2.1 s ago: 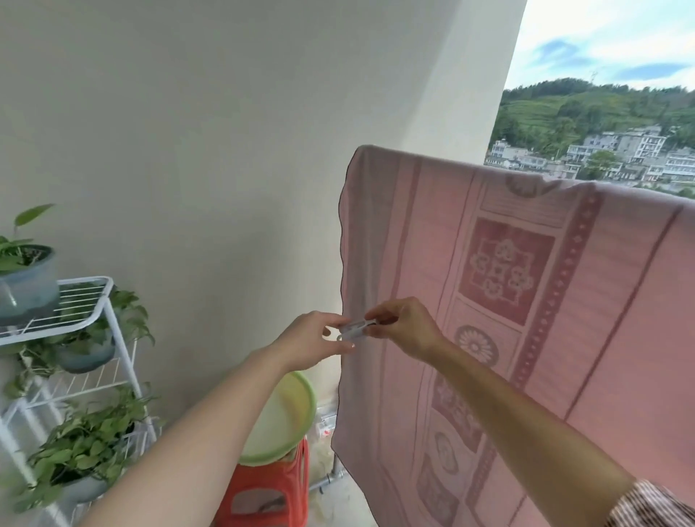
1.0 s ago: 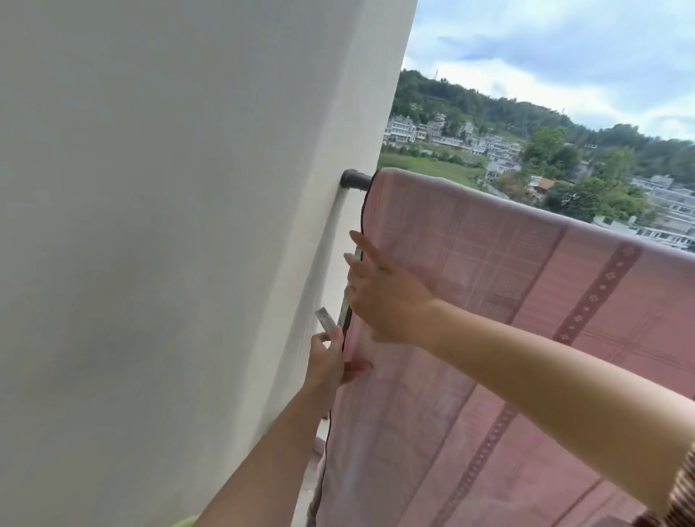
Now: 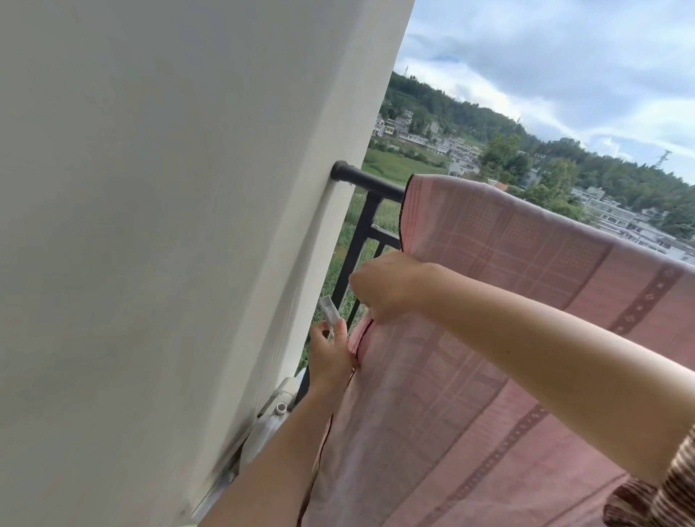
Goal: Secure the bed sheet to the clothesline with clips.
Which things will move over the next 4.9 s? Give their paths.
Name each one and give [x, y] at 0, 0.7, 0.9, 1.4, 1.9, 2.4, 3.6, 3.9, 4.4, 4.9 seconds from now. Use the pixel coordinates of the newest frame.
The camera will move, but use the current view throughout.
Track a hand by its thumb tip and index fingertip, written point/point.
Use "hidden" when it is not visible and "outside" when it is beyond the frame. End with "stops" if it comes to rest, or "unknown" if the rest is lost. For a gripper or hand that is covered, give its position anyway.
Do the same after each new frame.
metal clothes clip: [330, 312] [343, 338] [353, 337] [350, 334] [355, 338] stops
left hand: [340, 318]/[336, 325] [338, 351]/[333, 347] [344, 344]/[337, 346] [345, 335]/[345, 313] [432, 416]/[435, 386] outside unknown
right hand: [382, 294]/[378, 296] [381, 293]/[379, 304] [380, 297]/[379, 307] [364, 305]/[370, 316] [486, 424]/[481, 409] outside unknown

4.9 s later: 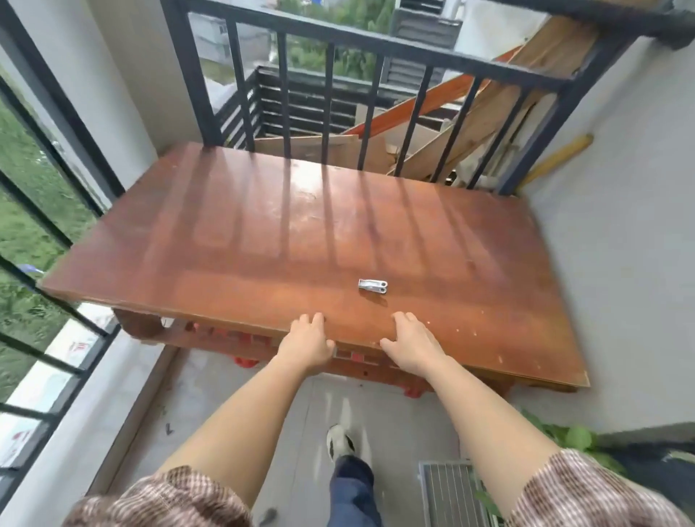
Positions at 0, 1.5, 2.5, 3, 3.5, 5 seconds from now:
metal clothes clip: [372, 286] [230, 414] hidden hidden hidden hidden
left hand: [326, 337]/[321, 318] [198, 494]/[160, 465] unknown
right hand: [384, 336]/[393, 320] [235, 426]/[243, 420] unknown

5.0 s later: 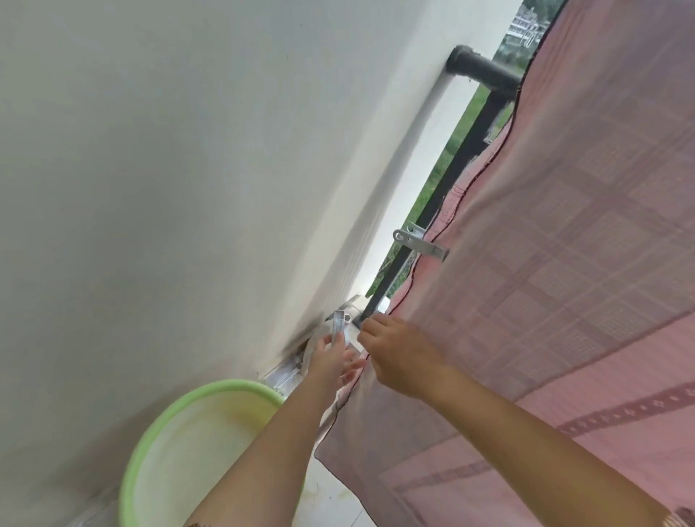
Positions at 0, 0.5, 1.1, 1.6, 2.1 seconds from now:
metal clothes clip: [338, 326] [344, 318] [338, 355] [338, 352] [357, 356]
left hand: [342, 330]/[344, 335] [346, 325]/[349, 330] [334, 370]/[331, 355] [335, 367]/[334, 351] [352, 365]/[353, 356]
right hand: [378, 347]/[364, 342] [379, 320]/[375, 321] [372, 328]/[370, 327] [377, 324]/[371, 323] [374, 330]/[367, 324]

